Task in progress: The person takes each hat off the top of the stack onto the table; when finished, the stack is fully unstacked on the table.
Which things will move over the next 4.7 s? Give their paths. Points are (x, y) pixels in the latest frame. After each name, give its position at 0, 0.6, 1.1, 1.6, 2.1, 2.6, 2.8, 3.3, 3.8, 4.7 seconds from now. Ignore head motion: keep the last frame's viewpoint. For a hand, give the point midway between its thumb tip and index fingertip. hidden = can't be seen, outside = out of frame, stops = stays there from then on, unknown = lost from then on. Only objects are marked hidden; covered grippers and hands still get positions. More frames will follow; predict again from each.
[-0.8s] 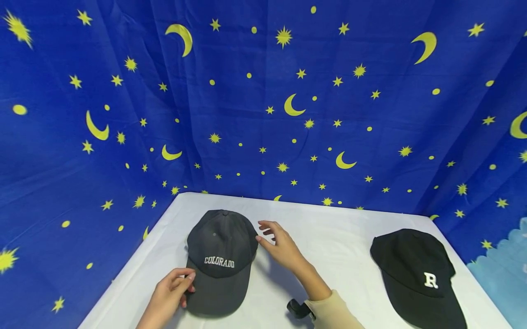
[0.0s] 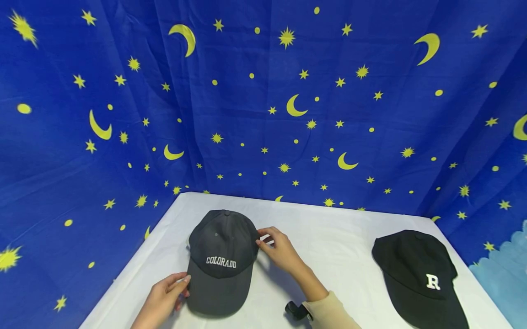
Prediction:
dark gray Colorado cap: (222, 260) (221, 260) (222, 259) (223, 259) (222, 256) (223, 250) (222, 247) (221, 242) (230, 239) (257, 241)
left hand: (186, 275) (187, 289) (188, 289) (189, 289) (189, 287) (190, 282) (189, 281) (190, 277) (199, 274) (226, 275)
right hand: (254, 237) (255, 239) (255, 237) (252, 234) (252, 231) (252, 223) (251, 221) (254, 213) (264, 209) (292, 210)

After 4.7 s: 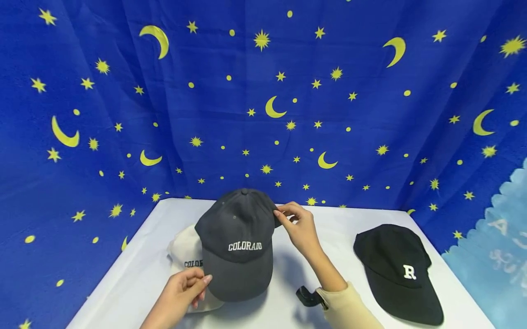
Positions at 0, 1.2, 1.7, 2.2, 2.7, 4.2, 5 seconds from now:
dark gray Colorado cap: (239, 244) (269, 243) (282, 242) (293, 242) (302, 244) (324, 252) (332, 254)
left hand: (208, 281) (238, 277) (252, 275) (263, 274) (274, 274) (297, 280) (305, 280)
right hand: (273, 211) (301, 213) (314, 215) (324, 218) (334, 222) (356, 232) (365, 234)

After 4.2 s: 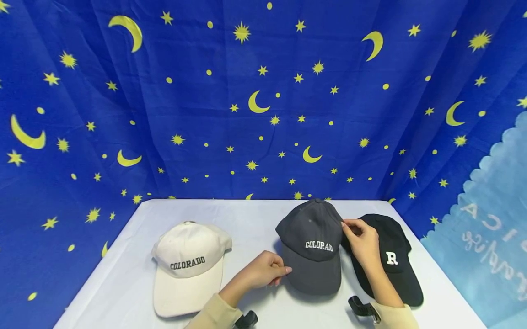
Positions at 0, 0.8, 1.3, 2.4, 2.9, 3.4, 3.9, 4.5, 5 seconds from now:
dark gray Colorado cap: (311, 245) (319, 246) (320, 249) (323, 253) stops
left hand: (285, 275) (293, 274) (295, 277) (296, 280) (297, 281) (296, 283) (297, 283) (299, 286) (303, 287)
right hand: (341, 224) (350, 225) (351, 228) (351, 233) (352, 234) (353, 233) stops

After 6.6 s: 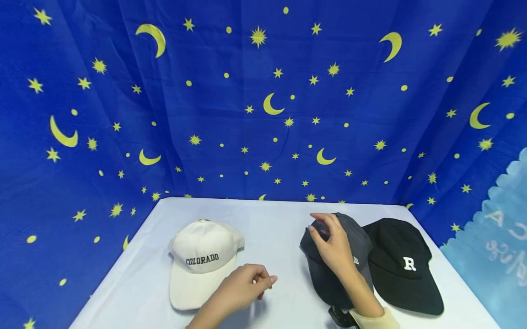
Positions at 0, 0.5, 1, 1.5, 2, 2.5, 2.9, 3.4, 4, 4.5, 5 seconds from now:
left hand: (272, 284) (238, 284) (198, 280) (183, 292) (176, 292) (173, 293) (172, 295) (171, 294) (172, 293) (177, 295) (176, 295)
right hand: (309, 221) (283, 225) (266, 227) (250, 230) (237, 229) (229, 232) (228, 236) (229, 237) (230, 232) (231, 228) (233, 224)

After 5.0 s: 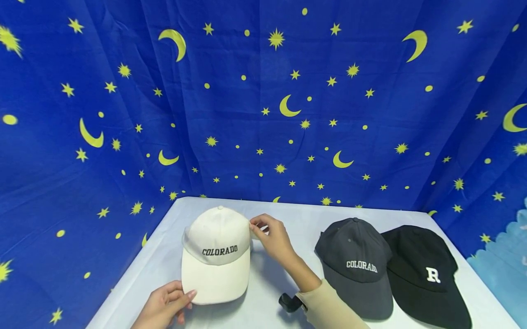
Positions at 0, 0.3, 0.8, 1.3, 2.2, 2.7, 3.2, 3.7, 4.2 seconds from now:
cream Colorado cap: (217, 253) (216, 251) (220, 249) (229, 249) (249, 249) (258, 251) (266, 251) (272, 252) (273, 253)
left hand: (192, 293) (194, 289) (196, 288) (204, 286) (224, 285) (233, 286) (240, 285) (247, 284) (247, 286)
right hand: (248, 225) (249, 222) (252, 220) (263, 220) (282, 221) (291, 224) (298, 225) (304, 228) (304, 230)

